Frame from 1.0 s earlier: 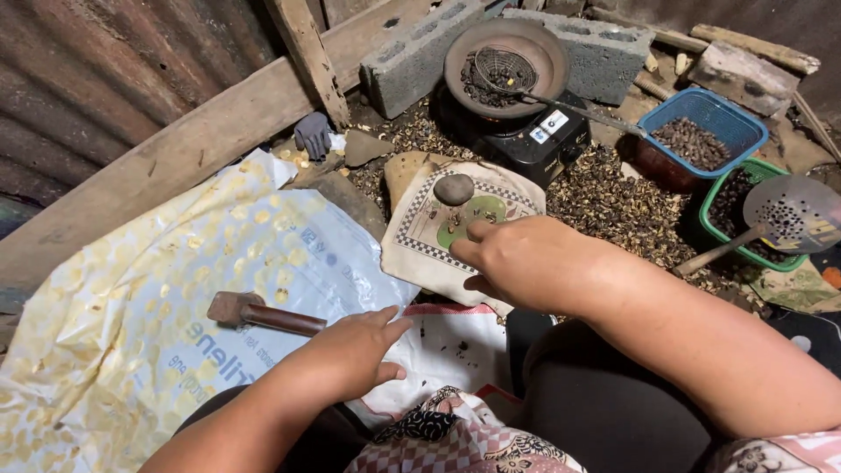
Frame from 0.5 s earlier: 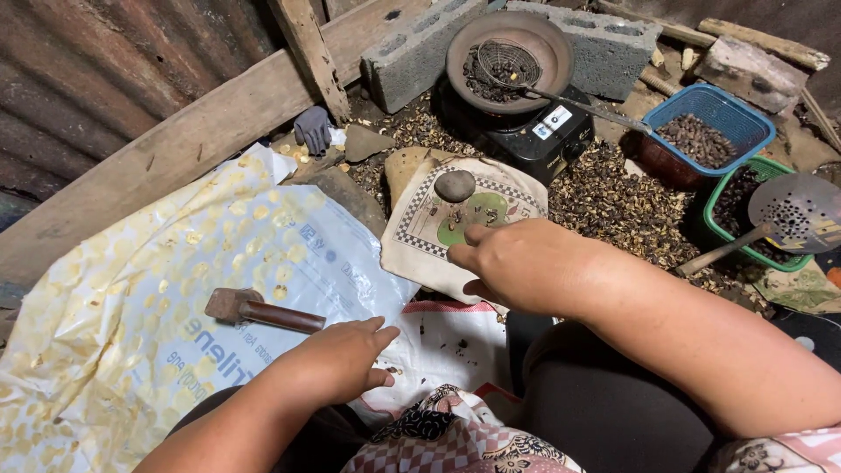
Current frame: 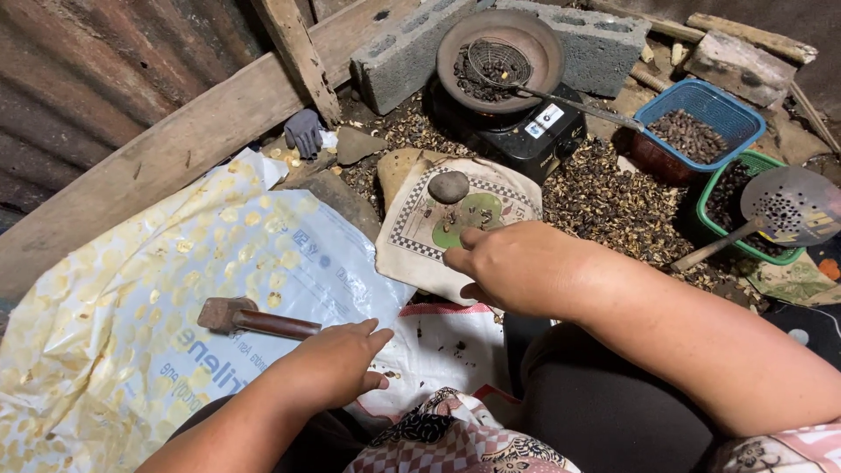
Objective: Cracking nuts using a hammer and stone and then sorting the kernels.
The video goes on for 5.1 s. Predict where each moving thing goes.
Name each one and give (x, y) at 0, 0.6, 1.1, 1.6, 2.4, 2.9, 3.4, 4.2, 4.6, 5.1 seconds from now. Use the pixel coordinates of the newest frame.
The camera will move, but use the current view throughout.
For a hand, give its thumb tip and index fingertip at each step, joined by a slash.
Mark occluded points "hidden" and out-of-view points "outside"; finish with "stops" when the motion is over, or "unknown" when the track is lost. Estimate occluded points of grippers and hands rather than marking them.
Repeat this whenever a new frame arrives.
wire mesh skimmer: (523, 89) (523, 89) (523, 89) (520, 78) (523, 74) (499, 89) (478, 147) (712, 64) (721, 92) (721, 92)
perforated metal ladle with wooden handle: (774, 217) (774, 217) (774, 217) (774, 217) (774, 217) (774, 217) (774, 217) (774, 217) (766, 186) (708, 40)
scoop of dark roasted nuts: hidden hidden hidden hidden (493, 73) (473, 88) (445, 170) (442, 210) stops
left hand: (380, 385)/(387, 331) (372, 362)/(378, 316) (364, 345)/(373, 309) (368, 315)/(375, 287) (378, 298)/(378, 266) (373, 254)/(374, 227) (471, 204)/(413, 173) (463, 205)/(422, 172) (464, 202)/(431, 171) (461, 206)/(433, 176)
right hand: (480, 286)/(461, 261) (458, 213)/(446, 202) (514, 205)/(509, 193) (588, 97)/(584, 105) (582, 108)/(581, 102) (578, 136)/(575, 124) (589, 190)/(572, 175) (686, 149)/(700, 132) (702, 221)/(728, 230) (663, 138)/(689, 114)

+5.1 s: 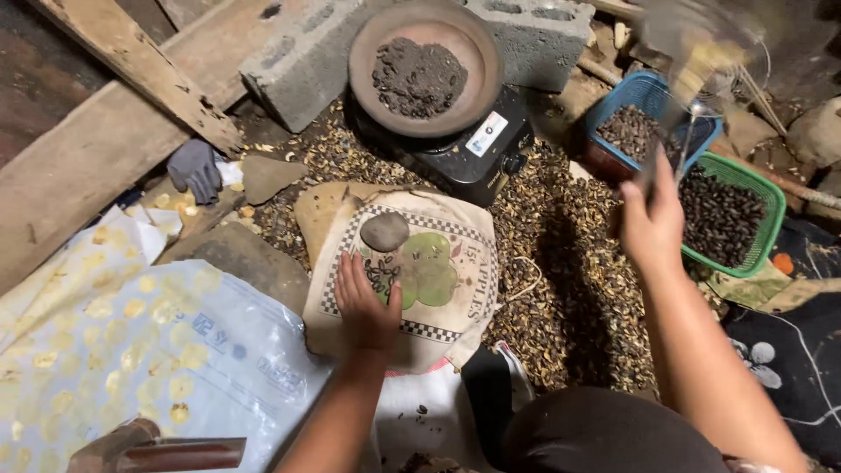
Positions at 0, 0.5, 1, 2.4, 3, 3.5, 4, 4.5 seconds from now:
perforated metal ladle with wooden handle: (686, 76) (457, 49) (411, 28) (386, 122) stops
round gray stone: (384, 231) (384, 231) (384, 231) (364, 233) (435, 247) (425, 258) (416, 247) (412, 250)
left hand: (397, 286)/(354, 255) (389, 284)/(348, 257) (387, 284)/(349, 257) (337, 289)/(316, 269) (396, 273)/(389, 263) (373, 264)/(369, 246) (392, 270)/(385, 264) (370, 269)/(368, 256)
right hand: (630, 188)/(659, 159) (518, 124)/(512, 108) (499, 137)/(493, 109) (381, 236)/(366, 203) (423, 257)/(426, 229) (413, 271)/(417, 245) (411, 261)/(413, 227) (401, 257)/(403, 230)

